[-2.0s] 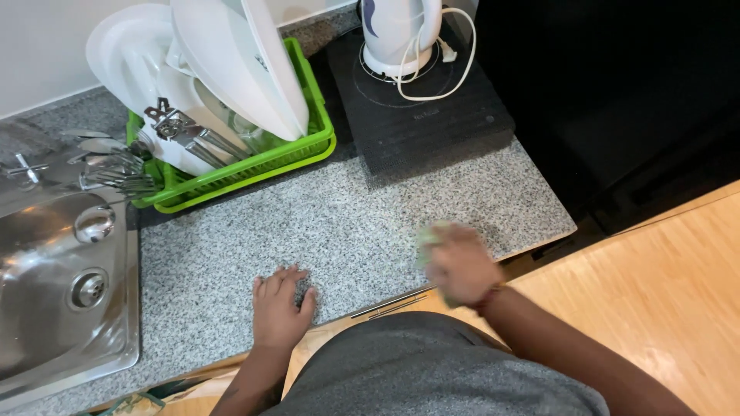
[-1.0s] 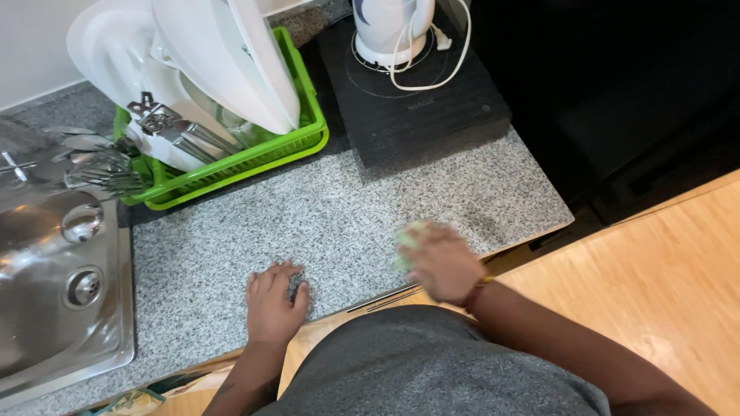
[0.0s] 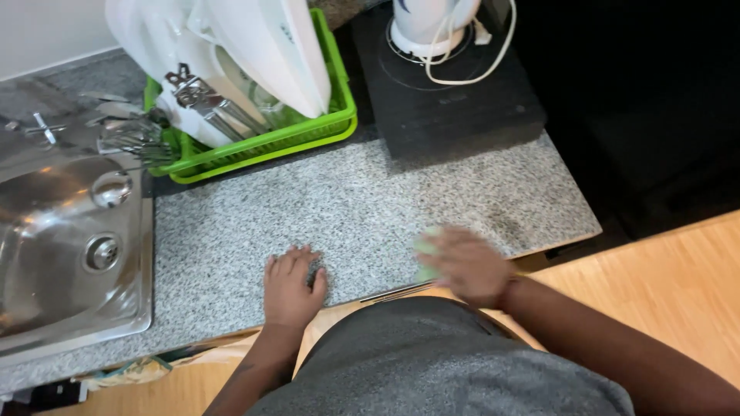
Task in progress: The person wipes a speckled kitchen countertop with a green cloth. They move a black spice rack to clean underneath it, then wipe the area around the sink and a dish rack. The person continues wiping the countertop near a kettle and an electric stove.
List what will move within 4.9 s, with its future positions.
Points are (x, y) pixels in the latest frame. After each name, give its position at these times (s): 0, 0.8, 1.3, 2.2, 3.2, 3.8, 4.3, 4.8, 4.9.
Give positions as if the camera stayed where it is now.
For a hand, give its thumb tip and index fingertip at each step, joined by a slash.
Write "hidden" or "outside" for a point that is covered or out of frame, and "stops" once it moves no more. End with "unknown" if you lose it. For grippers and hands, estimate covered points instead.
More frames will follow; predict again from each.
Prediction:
light green cloth: (439, 254) (375, 209) (411, 198) (442, 215) (520, 197) (413, 246) (525, 215) (422, 251) (453, 234)
right hand: (428, 287)/(408, 257) (350, 223)/(359, 188) (392, 198)/(387, 177) (415, 219)/(428, 189) (498, 196)/(511, 173) (402, 253)/(401, 250) (518, 192)/(524, 184) (405, 253)/(405, 245) (439, 232)/(441, 224)

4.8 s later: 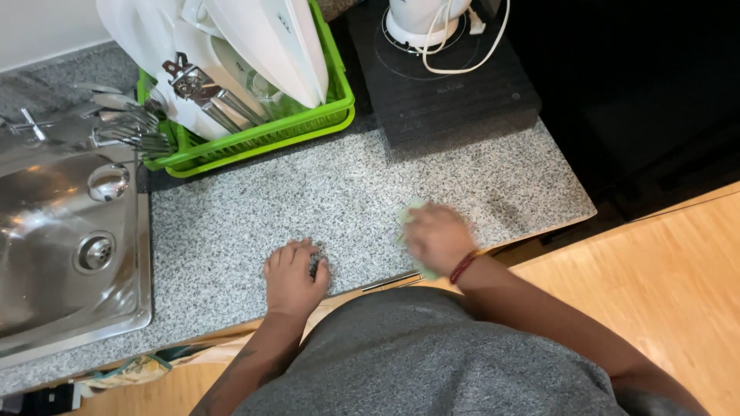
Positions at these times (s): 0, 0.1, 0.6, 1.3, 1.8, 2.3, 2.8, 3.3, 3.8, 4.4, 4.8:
light green cloth: (423, 238) (453, 220) (495, 209) (514, 203) (513, 203) (508, 205) (506, 208) (509, 209) (504, 190) (512, 207) (516, 188)
right hand: (407, 240)/(406, 233) (439, 219)/(440, 211) (476, 201)/(478, 192) (506, 189)/(494, 180) (508, 191)/(491, 181) (499, 193)/(490, 182) (498, 198)/(489, 187) (500, 202)/(490, 192) (498, 182)/(487, 172) (494, 190)/(496, 185) (497, 171)/(497, 158)

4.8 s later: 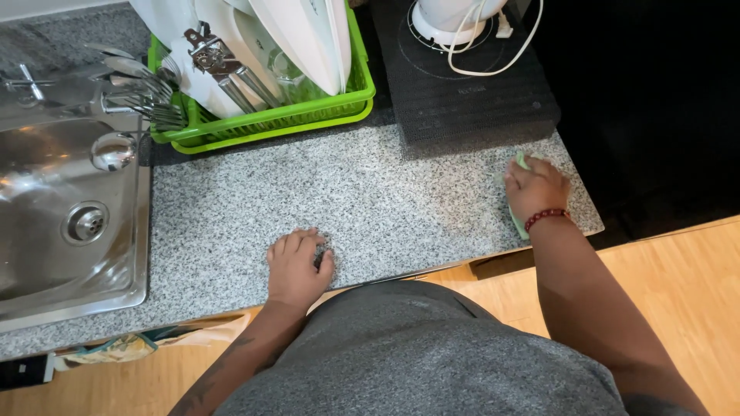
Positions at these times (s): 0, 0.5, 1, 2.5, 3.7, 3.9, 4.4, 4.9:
light green cloth: (525, 196) (516, 212) (521, 203) (520, 184) (527, 207) (520, 213) (483, 227) (373, 248)
left hand: (329, 253)/(323, 245) (330, 251)/(323, 244) (329, 253)/(323, 244) (330, 253)/(322, 244) (330, 253)/(323, 244) (331, 253)/(324, 244) (331, 256)/(322, 246) (339, 267)/(332, 254)
right hand: (508, 177)/(509, 164) (499, 194)/(501, 193) (504, 174)/(509, 176) (504, 157)/(510, 161) (503, 185)/(508, 187) (502, 208)/(507, 208) (448, 217)/(454, 211) (336, 264)/(341, 244)

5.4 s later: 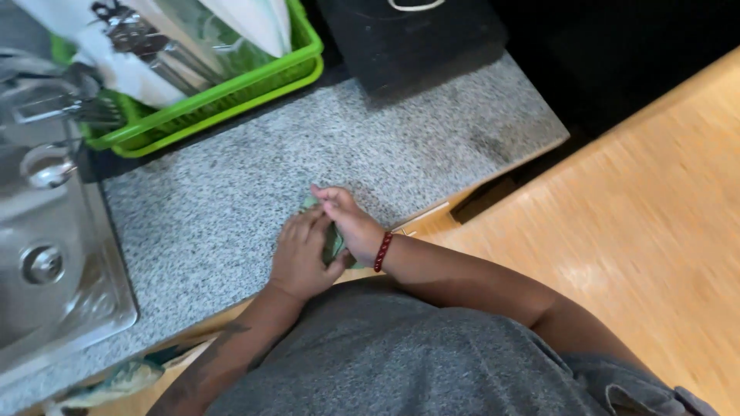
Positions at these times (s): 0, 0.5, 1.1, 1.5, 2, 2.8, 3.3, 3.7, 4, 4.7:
light green cloth: (327, 229) (389, 185) (500, 135) (393, 163) (262, 256) (425, 155) (310, 152) (199, 221) (203, 277) (189, 252)
left hand: (352, 251)/(335, 214) (437, 216)/(394, 159) (538, 151)/(504, 114) (401, 142)/(380, 125) (253, 239)/(217, 239) (459, 152)/(425, 117) (326, 128)/(288, 106) (205, 195)/(157, 191) (210, 254)/(166, 249) (186, 222)/(141, 223)
right hand: (325, 202)/(316, 193) (473, 127)/(478, 118) (519, 105)/(516, 98) (520, 110)/(515, 101) (529, 106)/(519, 99) (533, 107)/(521, 98) (535, 110)/(529, 102) (533, 108)/(529, 100) (532, 107)/(529, 93) (533, 113)/(532, 101)

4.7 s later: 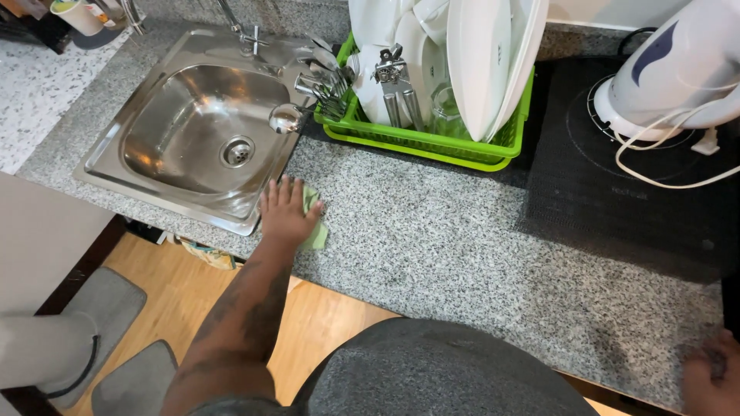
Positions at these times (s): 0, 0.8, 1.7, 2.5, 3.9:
light green cloth: (305, 217) (337, 184) (492, 277) (305, 200) (492, 224)
left hand: (319, 198)/(297, 176) (360, 173)/(324, 148) (521, 282)/(520, 237) (312, 183)/(300, 166) (514, 216)/(511, 188)

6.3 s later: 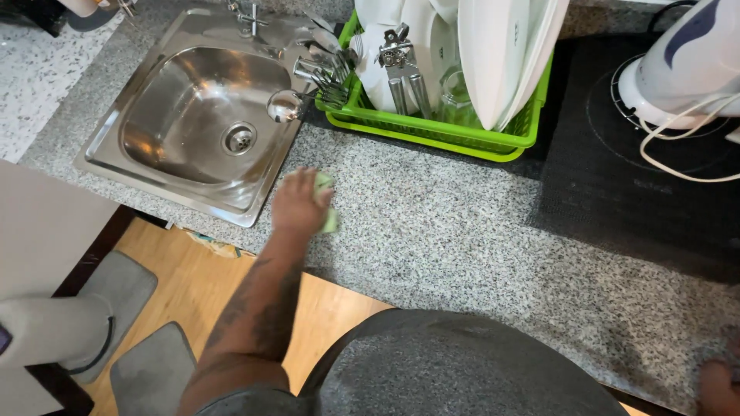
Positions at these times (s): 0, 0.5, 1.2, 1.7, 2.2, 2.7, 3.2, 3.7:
light green cloth: (318, 201) (293, 232) (442, 223) (513, 269) (326, 216) (384, 194) (504, 231) (516, 222)
left hand: (335, 197)/(319, 176) (330, 199)/(301, 181) (501, 265)/(483, 198) (565, 289)/(560, 240) (332, 192)/(318, 182) (405, 175)/(379, 158) (548, 225)/(539, 179) (533, 221)/(530, 188)

